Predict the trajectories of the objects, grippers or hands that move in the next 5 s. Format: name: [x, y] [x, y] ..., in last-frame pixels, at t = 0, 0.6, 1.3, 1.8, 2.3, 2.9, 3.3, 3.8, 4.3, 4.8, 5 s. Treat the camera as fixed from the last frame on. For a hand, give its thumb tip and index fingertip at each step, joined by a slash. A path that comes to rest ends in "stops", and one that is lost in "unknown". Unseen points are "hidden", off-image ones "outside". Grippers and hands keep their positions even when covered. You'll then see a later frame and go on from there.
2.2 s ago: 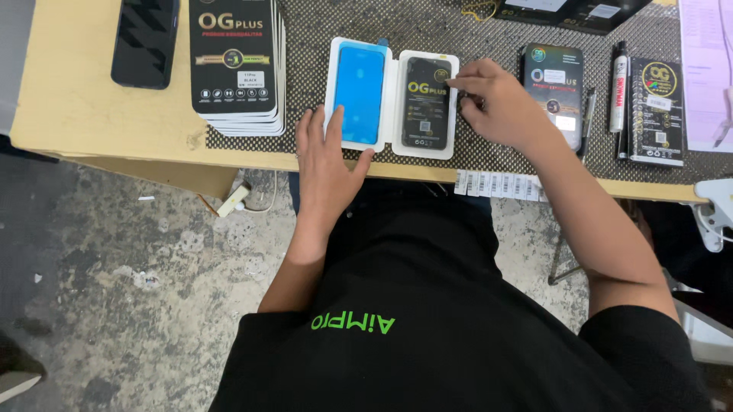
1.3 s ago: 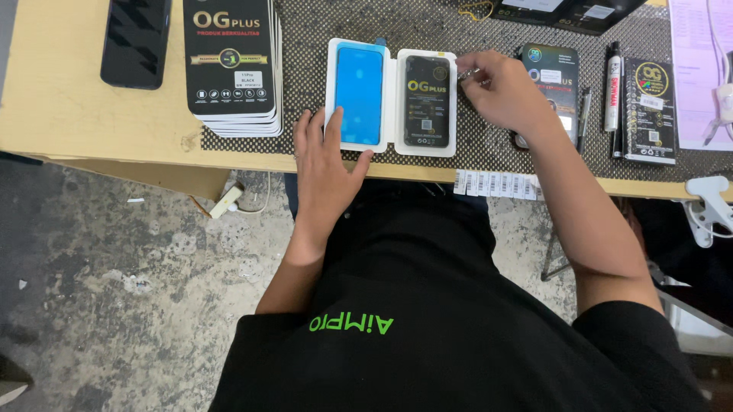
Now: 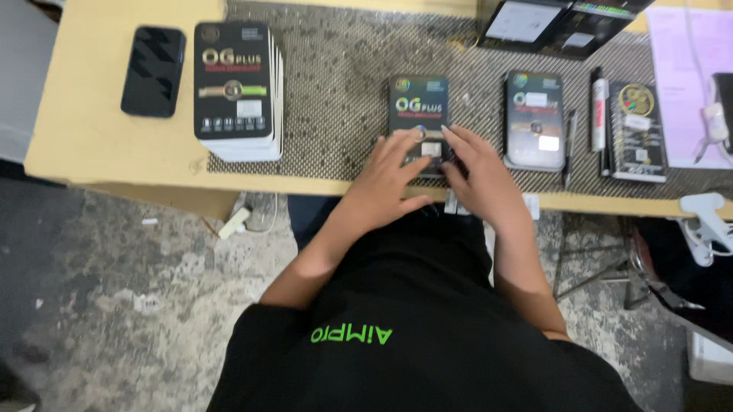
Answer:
black OG Plus screen protector box: [419, 124] [424, 126] [543, 115] [540, 112] [548, 142] stops
black OG Plus screen protector box: [233, 80] [233, 80] [233, 80] [233, 80] [233, 80] [255, 98] [227, 94] [433, 136] [430, 134] [432, 130] [412, 132]
left hand: [433, 202]/[429, 158] [422, 179]/[419, 141] [507, 168]/[520, 134] [505, 161]/[514, 133] [472, 169]/[478, 121] [309, 144]/[267, 108] [290, 146]/[238, 124] [448, 184]/[426, 139] [445, 188]/[420, 144] [432, 162]/[416, 132] [379, 133]/[386, 102]
right hand: [444, 166]/[443, 130] [435, 175]/[445, 125] [541, 182]/[554, 144] [537, 172]/[550, 137] [548, 172]/[567, 133] [502, 203]/[470, 188] [483, 187]/[457, 175] [450, 205]/[465, 141] [438, 200]/[447, 142] [432, 192]/[455, 138] [433, 189]/[448, 147]

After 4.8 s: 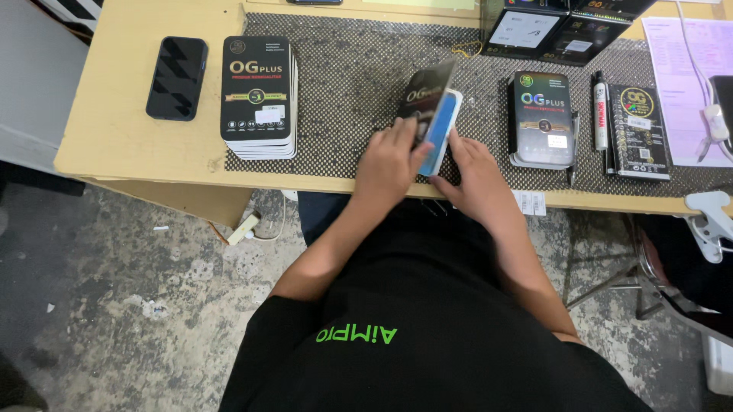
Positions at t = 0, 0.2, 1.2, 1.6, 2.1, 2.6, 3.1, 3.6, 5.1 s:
black OG Plus screen protector box: [429, 118] [410, 120] [413, 129] [415, 128] [416, 127] [420, 127] stops
blue plastic film: [439, 133] [439, 133] [431, 115] [380, 118] [396, 120] [389, 120] stops
OG Plus glass screen protector: hidden hidden [446, 129] [446, 129] [446, 129] [453, 131] [453, 130] [456, 122] [443, 114]
left hand: [429, 149]/[414, 122] [379, 119]/[386, 91] [361, 153]/[372, 126] [356, 138]/[351, 103] [375, 151]/[382, 123] [375, 142]/[377, 125] [416, 171]/[396, 128] [415, 172]/[394, 125] [426, 173]/[416, 144]
right hand: [430, 181]/[452, 128] [432, 178]/[446, 137] [459, 146]/[456, 125] [376, 190]/[367, 145] [468, 111]/[466, 91] [463, 93]/[458, 94] [451, 80]/[481, 89] [466, 84]/[465, 74] [460, 174]/[463, 176]

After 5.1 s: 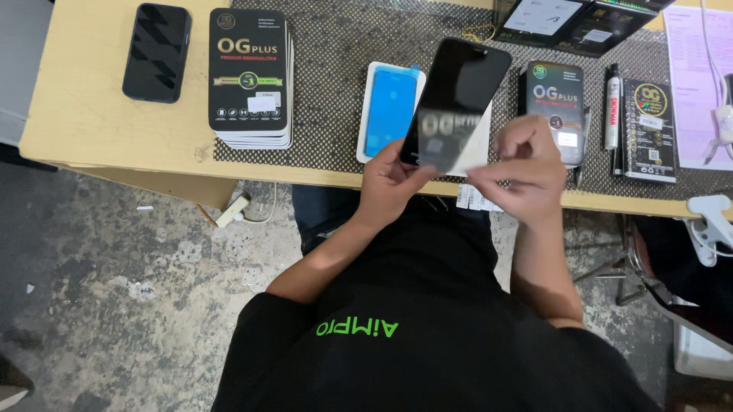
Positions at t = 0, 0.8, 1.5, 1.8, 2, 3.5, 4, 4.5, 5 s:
OG Plus glass screen protector: [456, 105] [508, 145] [504, 148] [494, 146] [492, 146] [482, 162] [515, 148] [532, 145] [533, 147]
left hand: [434, 168]/[424, 136] [444, 175]/[453, 130] [430, 170]/[432, 114] [421, 163]/[426, 115] [422, 161]/[424, 114] [419, 136]/[441, 144] [431, 111]/[459, 116] [414, 100]/[449, 97] [418, 110]/[453, 102]
right hand: [471, 173]/[475, 176] [580, 197]/[580, 191] [563, 213]/[566, 207] [558, 199]/[561, 191] [559, 191]/[559, 187] [549, 176]/[551, 175] [630, 162]/[628, 160] [689, 152]/[678, 148] [690, 152]/[681, 147]

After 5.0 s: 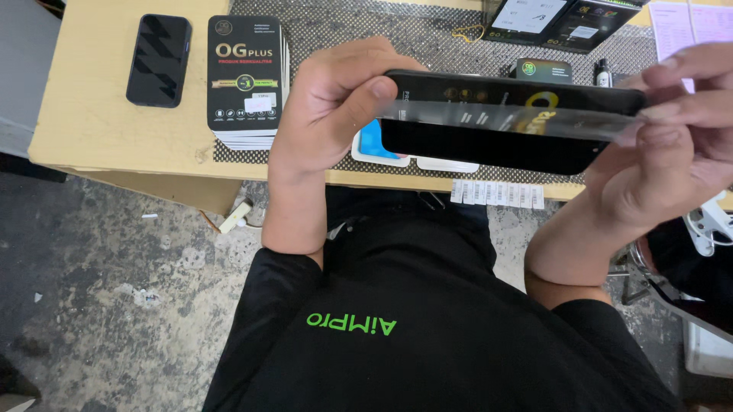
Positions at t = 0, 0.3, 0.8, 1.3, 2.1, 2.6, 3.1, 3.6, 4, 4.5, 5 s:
OG Plus glass screen protector: [507, 120] [482, 107] [464, 114] [465, 118] [459, 119] [452, 72] [474, 84] [486, 101] [469, 71] [462, 77] [472, 88]
left hand: [390, 83]/[428, 78] [384, 78]/[418, 75] [400, 89]/[417, 107] [400, 96]/[420, 94] [397, 99]/[417, 96] [421, 115]/[415, 100] [442, 134]/[435, 115] [452, 147]/[447, 128] [446, 132]/[435, 112] [444, 138]/[433, 118] [448, 147]/[437, 126]
right hand: [661, 120]/[654, 117] [612, 78]/[610, 70] [560, 93]/[559, 88] [558, 103]/[558, 96] [542, 138]/[539, 134] [521, 124]/[518, 128] [447, 171]/[442, 123] [539, 118]/[555, 74] [468, 141]/[459, 126] [486, 126]/[461, 153] [463, 134]/[459, 130]

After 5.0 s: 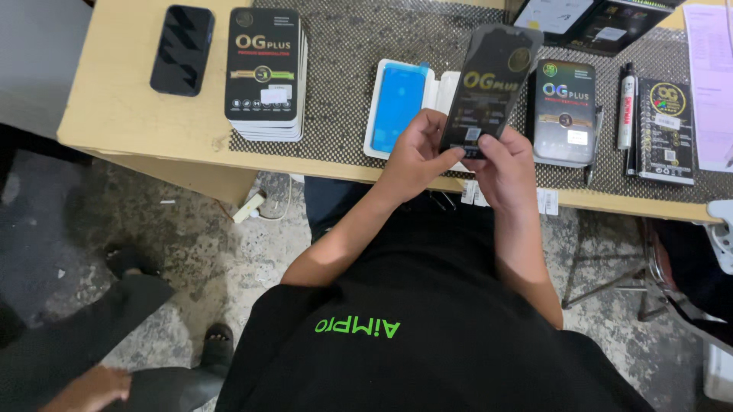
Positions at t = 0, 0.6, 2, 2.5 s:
OG Plus glass screen protector: [489, 92] [445, 126] [443, 129] [478, 173]
left hand: [461, 150]/[451, 128] [430, 107]/[433, 66] [429, 118]/[438, 100] [470, 156]/[484, 145]
right hand: [478, 137]/[473, 133] [458, 166]/[447, 156] [484, 141]/[462, 145] [486, 149]/[485, 132]

